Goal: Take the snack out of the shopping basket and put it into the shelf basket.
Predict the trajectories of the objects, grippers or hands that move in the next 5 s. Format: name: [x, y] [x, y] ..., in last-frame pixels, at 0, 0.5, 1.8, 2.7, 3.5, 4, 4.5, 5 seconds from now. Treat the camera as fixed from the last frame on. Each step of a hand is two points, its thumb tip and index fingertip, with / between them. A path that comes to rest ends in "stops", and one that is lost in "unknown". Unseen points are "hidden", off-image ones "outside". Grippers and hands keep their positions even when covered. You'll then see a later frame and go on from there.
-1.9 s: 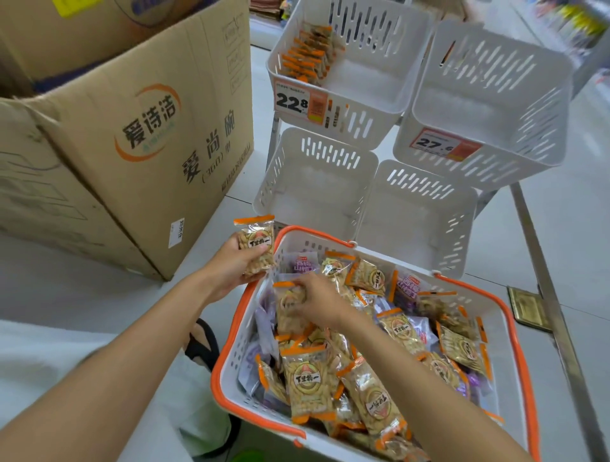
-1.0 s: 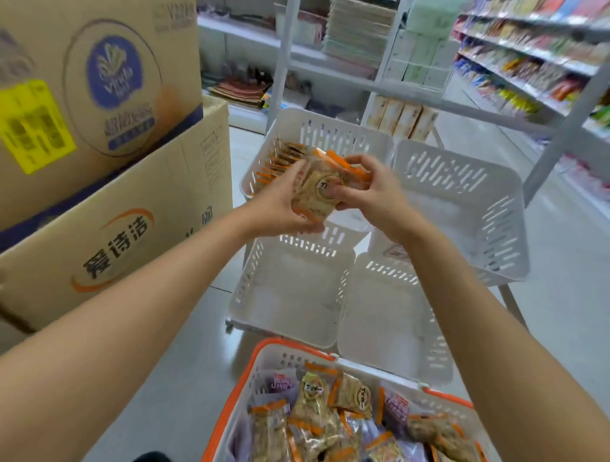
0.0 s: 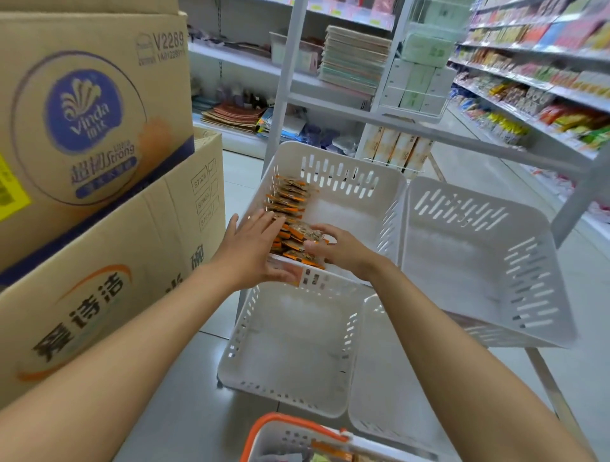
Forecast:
orange-edged snack packets: hidden outside outside outside [328, 387] [357, 200] [313, 226] [315, 228]
left hand: [298, 275]/[284, 212] [330, 387]/[320, 332] outside/[286, 437] outside [349, 441]/[330, 371] [327, 257]/[306, 185] [315, 256]/[294, 194] [313, 257]/[291, 198]
right hand: [303, 245]/[306, 228] [356, 410]/[348, 394] outside outside [339, 408]/[339, 351] [356, 205]/[371, 184] [306, 237]/[310, 213] [311, 251]/[322, 214]

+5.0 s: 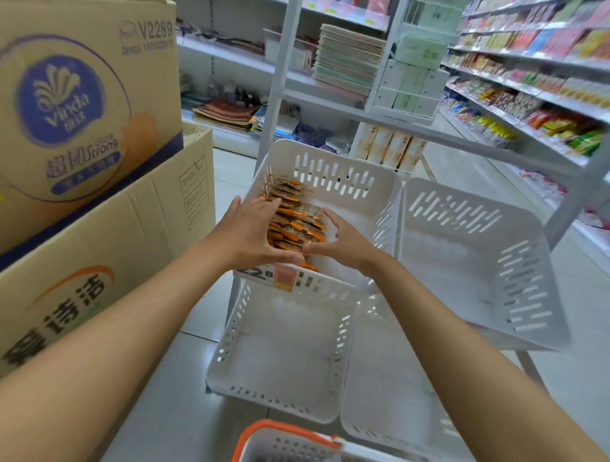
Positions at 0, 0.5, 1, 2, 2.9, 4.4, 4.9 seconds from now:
orange-edged snack packets: hidden outside outside outside [321, 457] [310, 196] [312, 193]
left hand: [305, 258]/[283, 197] [321, 442]/[310, 401] outside outside [344, 461]/[329, 422] [296, 215]/[285, 175] [296, 213]/[286, 182]
right hand: [303, 252]/[315, 214] outside/[363, 440] outside outside [328, 434]/[336, 406] [310, 203]/[317, 188] [308, 201]/[325, 177]

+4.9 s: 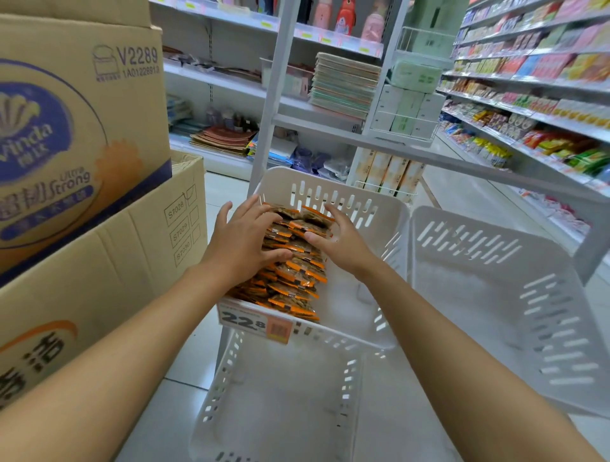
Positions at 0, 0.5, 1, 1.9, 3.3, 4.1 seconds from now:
orange-edged snack packets: hidden hidden outside outside outside [336, 314]
left hand: [293, 249]/[281, 214] [282, 441]/[270, 393] outside outside outside [308, 340]/[298, 264]
right hand: [306, 234]/[325, 206] outside/[327, 448] outside outside outside [334, 331]/[336, 313]

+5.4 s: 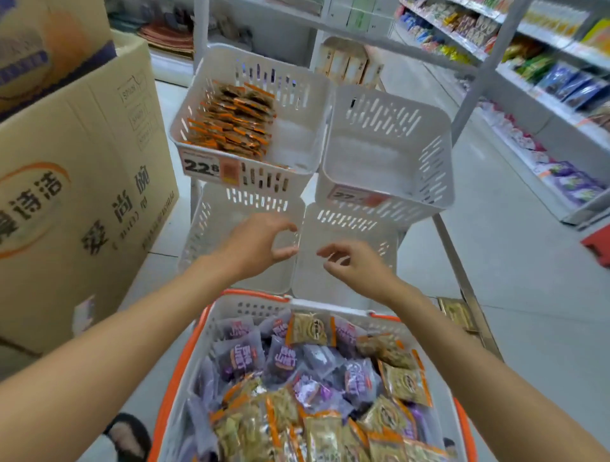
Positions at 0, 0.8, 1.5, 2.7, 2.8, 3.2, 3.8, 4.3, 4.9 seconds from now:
orange-edged snack packets: [311, 330] [316, 325] [318, 333] [319, 342] [317, 347] [318, 331] [297, 234] [295, 128] [273, 150]
orange-edged snack packet: [379, 345] [387, 345] [393, 346] hidden hidden hidden hidden hidden hidden
orange-edged snack packet: [404, 383] [404, 383] [404, 383] [393, 377] [390, 357] [326, 339] hidden hidden hidden
left hand: [297, 251]/[293, 228] [302, 353]/[288, 314] [317, 331]/[316, 334] [327, 343]/[326, 339] [324, 346]/[325, 339] [329, 333]/[324, 323] [307, 258]/[314, 239] [274, 151]/[258, 119] [259, 147]/[250, 131]
right hand: [326, 264]/[317, 256] [317, 321]/[327, 310] [395, 328]/[392, 328] [388, 383]/[385, 385] [391, 358]/[381, 358] [343, 337]/[344, 318] [301, 237]/[306, 189] [297, 135]/[298, 114] [259, 161]/[262, 132]

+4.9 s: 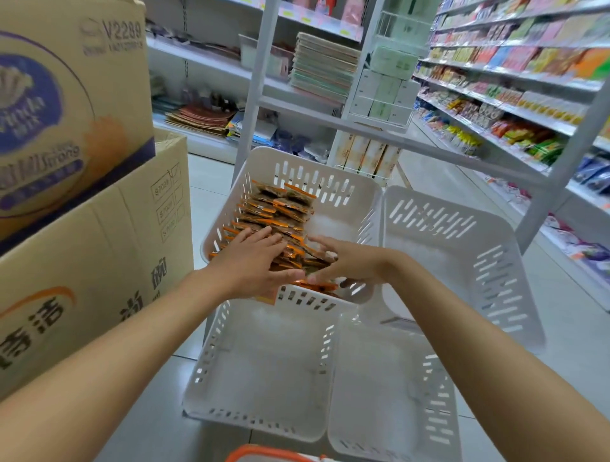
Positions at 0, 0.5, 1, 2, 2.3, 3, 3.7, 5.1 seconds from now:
orange-edged snack packets: [316, 262] [314, 266] [322, 273] stops
orange-edged snack packets: hidden hidden hidden outside outside outside outside [322, 242]
left hand: [308, 272]/[290, 238] [303, 278]/[289, 244] [333, 365]/[324, 338] outside outside outside outside [301, 257]/[291, 220]
right hand: [302, 280]/[303, 238] [303, 268]/[303, 248] [368, 345]/[355, 331] outside outside outside outside [318, 257]/[319, 229]

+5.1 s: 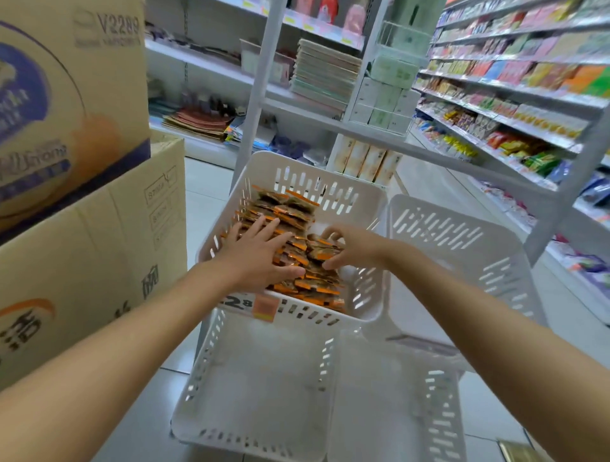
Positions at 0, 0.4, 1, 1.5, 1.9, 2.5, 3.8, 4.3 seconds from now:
left hand: [302, 268]/[293, 228] [301, 265]/[293, 228] [304, 458]/[298, 416] outside outside outside outside outside
right hand: [320, 268]/[321, 237] [308, 262]/[311, 234] outside/[313, 439] outside outside outside outside outside

